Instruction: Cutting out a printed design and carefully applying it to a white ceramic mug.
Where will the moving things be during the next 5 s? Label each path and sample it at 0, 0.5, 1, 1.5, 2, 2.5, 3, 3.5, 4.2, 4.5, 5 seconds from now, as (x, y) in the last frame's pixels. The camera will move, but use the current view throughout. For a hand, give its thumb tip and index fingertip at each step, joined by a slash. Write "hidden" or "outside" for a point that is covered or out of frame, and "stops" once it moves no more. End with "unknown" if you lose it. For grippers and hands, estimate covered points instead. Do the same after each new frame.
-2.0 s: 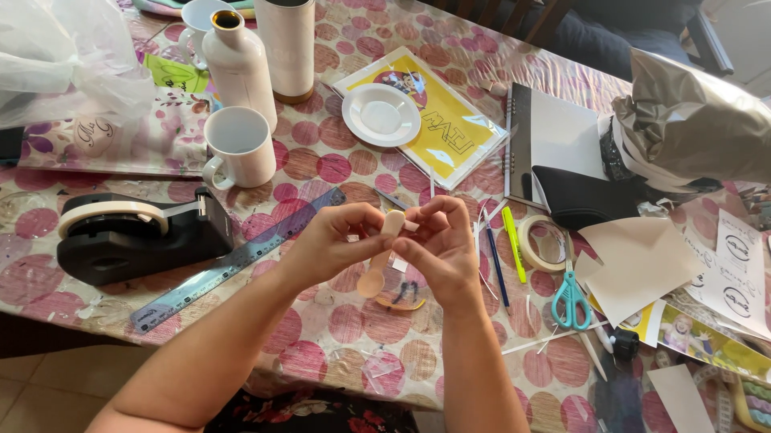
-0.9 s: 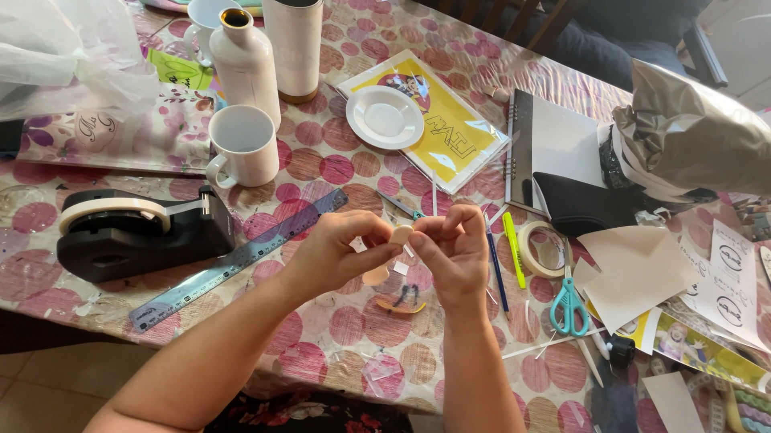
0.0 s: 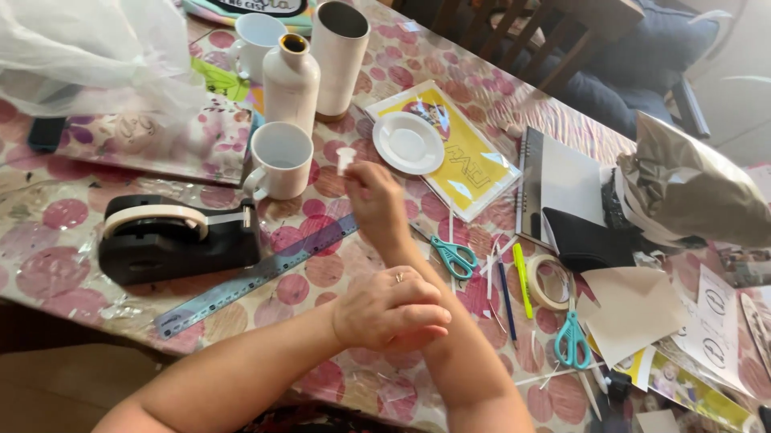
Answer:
small white plastic scoop: (346, 160) (323, 159) stops
small white plastic plate: (407, 143) (407, 143) (408, 134) (571, 159) (572, 171) stops
teal-handled scissors: (447, 251) (447, 251) (447, 251) (447, 251) (447, 251) (585, 315) (490, 341) (488, 350) stops
thin white paper scraps: (492, 267) (492, 267) (492, 267) (492, 267) (492, 267) (492, 267) (492, 267) (492, 267) (494, 249) (494, 248) (429, 242)
left hand: (444, 331)/(451, 317) (445, 320)/(459, 310) (440, 299)/(443, 288) (446, 306)/(442, 297) (410, 339)/(414, 317) (423, 292)/(436, 257) (418, 287)/(424, 287) (413, 258)/(419, 252) (405, 257)/(413, 255) (408, 253)/(416, 250) (405, 249)/(407, 241)
right hand: (346, 178)/(345, 171) (418, 199)/(417, 187) (410, 164)/(405, 151) (568, 175)/(566, 184) (443, 235)/(449, 227) (560, 311)/(570, 299) (464, 330)/(475, 316) (533, 380)/(530, 375) (472, 257)/(489, 261) (474, 258)/(473, 251) (425, 265)/(446, 226)

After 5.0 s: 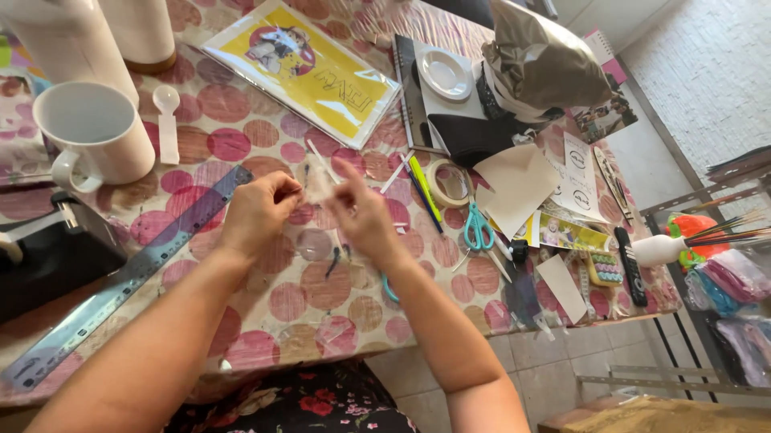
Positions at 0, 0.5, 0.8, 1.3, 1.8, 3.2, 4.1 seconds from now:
yellow printed EMILIA paper strip: (572, 236) (572, 236) (572, 236) (572, 236) (572, 236) (640, 205) (403, 216)
thin white paper scraps: (319, 183) (286, 197) (386, 172) (451, 180) (504, 186) (504, 186) hidden
left hand: (300, 198)/(300, 189) (320, 221)/(293, 165) (322, 227)/(315, 173) (328, 225)/(340, 179) (334, 257)/(359, 203) (346, 253)/(365, 214) (401, 257)/(401, 233)
right hand: (324, 207)/(332, 161) (309, 211)/(293, 195) (389, 187)/(376, 177) (487, 170)/(483, 155) (350, 249)/(349, 251) (705, 203)/(713, 194) (440, 216)/(459, 178)

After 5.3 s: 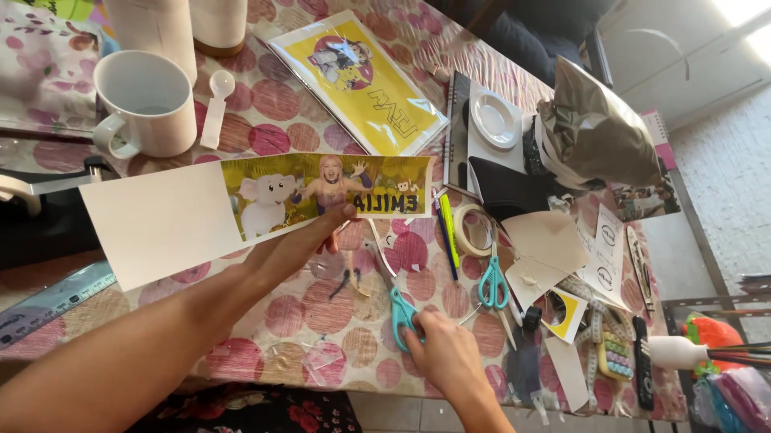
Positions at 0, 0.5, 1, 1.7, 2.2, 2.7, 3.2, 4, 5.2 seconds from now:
teal-handled scissors: (400, 307) (383, 264) (411, 247) (415, 246) (412, 245) (417, 246) (417, 253) (438, 245) (368, 268)
yellow printed EMILIA paper strip: (275, 201) (251, 198) (252, 182) (268, 170) (263, 170) (269, 173) (275, 181) (364, 181) (296, 120)
left hand: (352, 207)/(326, 250) (334, 188)/(322, 230) (346, 198)/(320, 245) (347, 200)/(320, 246) (347, 199)/(317, 246) (352, 208)/(316, 252) (358, 218)/(317, 253) (353, 237)/(349, 251) (339, 212)/(340, 156)
right hand: (404, 331)/(417, 329) (373, 289)/(373, 293) (405, 268)/(392, 273) (407, 271)/(396, 273) (398, 269)/(396, 279) (400, 267)/(400, 281) (404, 265)/(403, 278) (386, 263)/(414, 234) (369, 294)/(361, 300)

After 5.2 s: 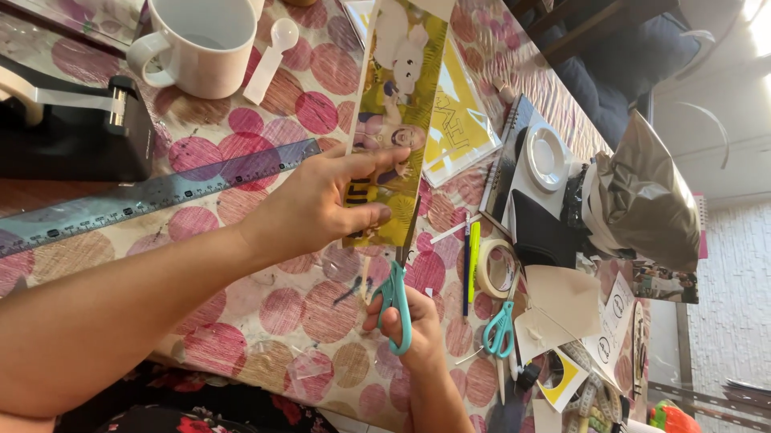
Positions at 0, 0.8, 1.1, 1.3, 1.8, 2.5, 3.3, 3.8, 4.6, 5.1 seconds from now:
teal-handled scissors: (396, 284) (399, 285) (391, 286) (395, 285) (397, 287) (397, 286) (402, 293) (402, 296) (407, 314) (412, 310)
yellow printed EMILIA paper strip: (399, 102) (392, 144) (386, 110) (391, 110) (392, 109) (398, 101) (407, 170) (413, 177) (406, 193) (403, 219)
left hand: (387, 215)/(408, 153) (382, 216)/(401, 137) (382, 213)/(379, 110) (384, 221)/(387, 115) (386, 220)/(391, 116) (388, 220)/(393, 112) (390, 240)/(406, 137) (391, 238)/(416, 180) (401, 263)/(413, 226) (390, 268)/(403, 248)
right hand: (387, 312)/(371, 310) (386, 313)/(373, 309) (380, 314)/(368, 313) (385, 312)/(370, 311) (389, 313)/(371, 311) (383, 309)/(375, 316) (382, 308)/(383, 318) (382, 304)/(383, 317) (389, 296)/(385, 304) (390, 300)/(386, 293)

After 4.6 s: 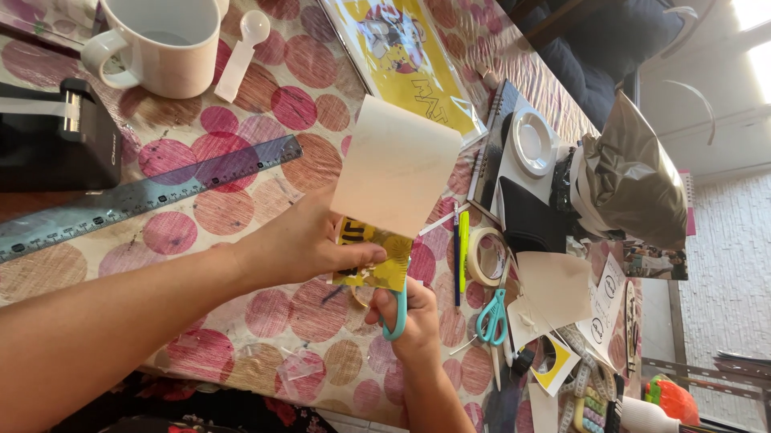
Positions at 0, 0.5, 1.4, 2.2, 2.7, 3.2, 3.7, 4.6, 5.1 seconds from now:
teal-handled scissors: (398, 308) (402, 304) (388, 328) (397, 314) (402, 302) (407, 297) (411, 295) (420, 284) (396, 295)
yellow printed EMILIA paper strip: (388, 186) (387, 212) (372, 185) (385, 173) (395, 193) (399, 212) (401, 224) (352, 199) (320, 192)
left hand: (386, 258)/(396, 220) (375, 263)/(388, 243) (367, 205)/(389, 128) (373, 229)/(405, 145) (376, 243)/(414, 168) (380, 256)/(419, 184) (382, 265)/(426, 202) (347, 202)/(395, 170) (325, 194)/(365, 166)
right hand: (378, 291)/(375, 299) (379, 295)/(376, 288) (363, 306)/(364, 304) (356, 310)/(359, 287) (364, 307)/(365, 288) (369, 302)/(368, 290) (374, 297)/(373, 281) (408, 309)/(396, 310) (389, 324)/(390, 332)

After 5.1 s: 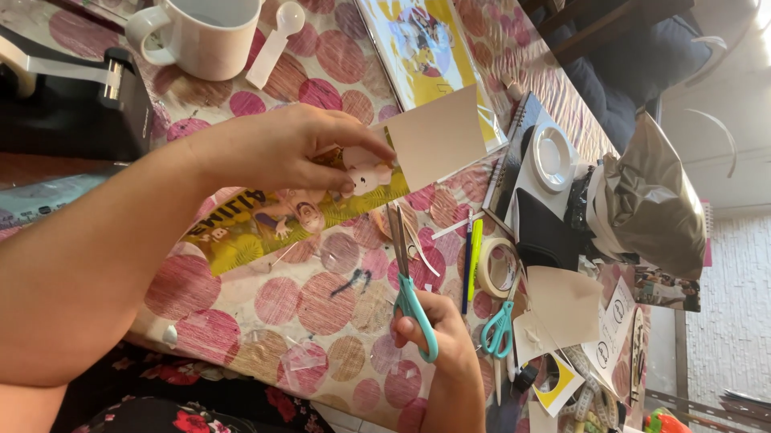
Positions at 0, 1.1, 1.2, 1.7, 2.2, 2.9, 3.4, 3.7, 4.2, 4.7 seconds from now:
teal-handled scissors: (408, 295) (399, 291) (399, 291) (399, 292) (398, 292) (399, 291) (398, 292) (398, 292) (398, 295) (398, 275)
yellow printed EMILIA paper strip: (343, 183) (323, 229) (323, 229) (324, 231) (325, 232) (323, 232) (324, 233) (323, 245) (293, 253) (290, 252)
left hand: (349, 185)/(391, 161) (336, 227)/(372, 225) (336, 228)/(372, 226) (334, 228)/(372, 229) (335, 229)/(374, 231) (335, 230)/(373, 231) (337, 231)/(374, 235) (336, 247)/(376, 245) (339, 257)/(380, 252) (344, 251)/(378, 244)
right hand: (400, 323)/(398, 332) (389, 318)/(385, 322) (389, 318)/(386, 325) (390, 320)/(385, 323) (391, 321)/(383, 324) (384, 319)/(386, 326) (379, 321)/(388, 328) (380, 319)/(387, 326) (379, 314)/(383, 323) (380, 292)/(385, 307)

